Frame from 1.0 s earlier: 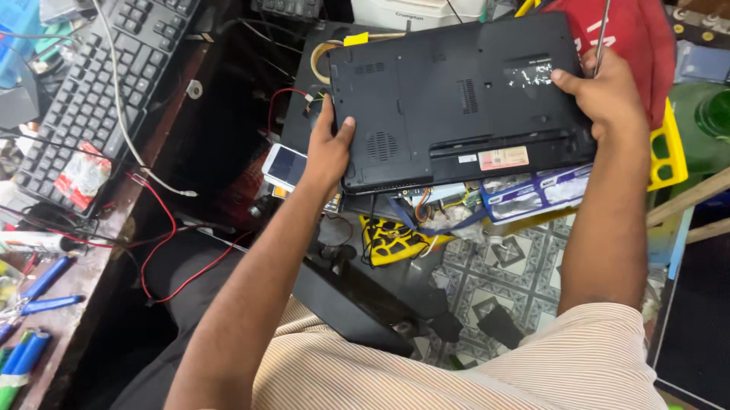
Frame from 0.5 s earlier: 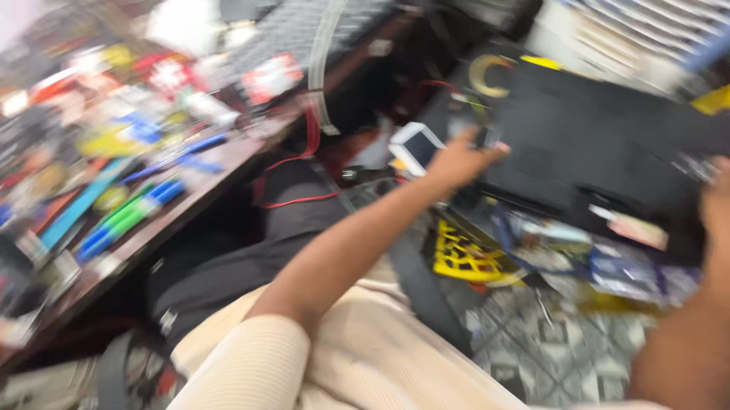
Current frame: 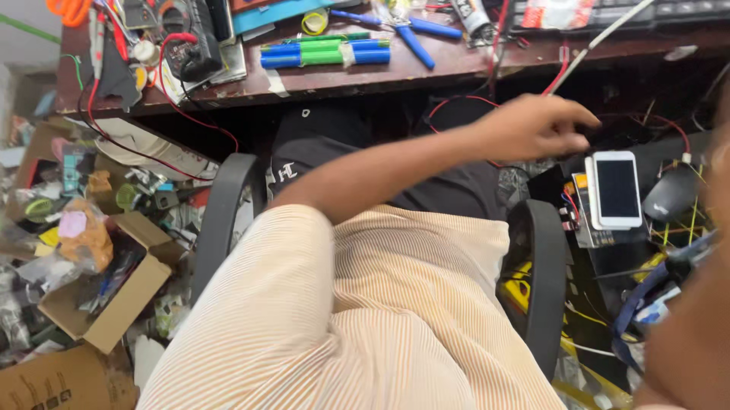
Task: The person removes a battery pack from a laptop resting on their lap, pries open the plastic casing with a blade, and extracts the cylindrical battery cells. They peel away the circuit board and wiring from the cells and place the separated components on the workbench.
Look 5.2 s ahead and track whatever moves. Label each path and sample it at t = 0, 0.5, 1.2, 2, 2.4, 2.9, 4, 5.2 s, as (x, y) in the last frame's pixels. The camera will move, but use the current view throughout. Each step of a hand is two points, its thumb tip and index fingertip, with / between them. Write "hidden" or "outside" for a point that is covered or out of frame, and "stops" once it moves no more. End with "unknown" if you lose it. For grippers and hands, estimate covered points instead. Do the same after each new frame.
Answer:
thin metal blade tool: (579, 140) (431, 30) (426, 6) stops
blue and green battery cell pack: (325, 52) (325, 52) (320, 51) (324, 60) (324, 60) (324, 60) (330, 73) (329, 57)
strip of white tape: (347, 54) (347, 54) (344, 54) (346, 68) stops
black office chair with armrests: (226, 216) (226, 216) (226, 216) (224, 216) (225, 214) (199, 170) stops
left hand: (607, 146)/(620, 117) (382, 100)/(383, 99) (339, 71)/(338, 39) (231, 239)/(191, 212) (233, 232)/(193, 211) (303, 134)/(286, 106) (361, 125)/(356, 114) (261, 89)/(243, 86)
right hand: (696, 58)/(694, 56) (449, 47)/(458, 42) (345, 51)/(346, 38) (495, 190)/(515, 150) (486, 200)/(511, 152) (381, 111)/(379, 92) (366, 55)/(371, 45) (350, 61)/(346, 32)

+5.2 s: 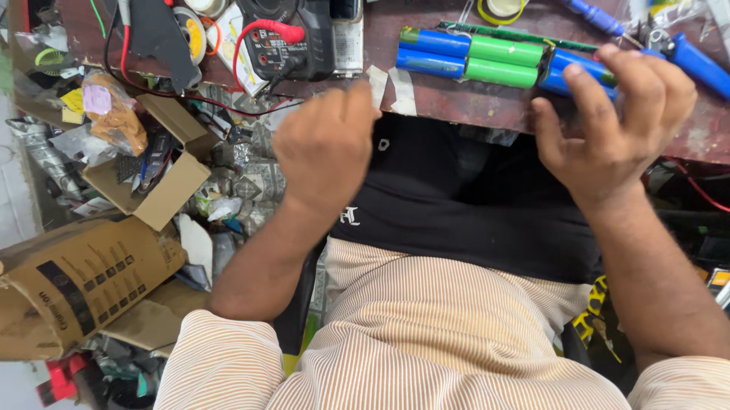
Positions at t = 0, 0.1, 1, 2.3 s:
blue and green battery cell pack: (503, 61) (505, 60) (489, 58) (493, 63)
left hand: (389, 102)/(366, 99) (426, 122)/(401, 123) (456, 92)/(463, 68) (397, 159)/(389, 151)
right hand: (541, 97)/(565, 59) (514, 99)/(536, 59) (473, 74)/(487, 45) (497, 71)/(499, 62)

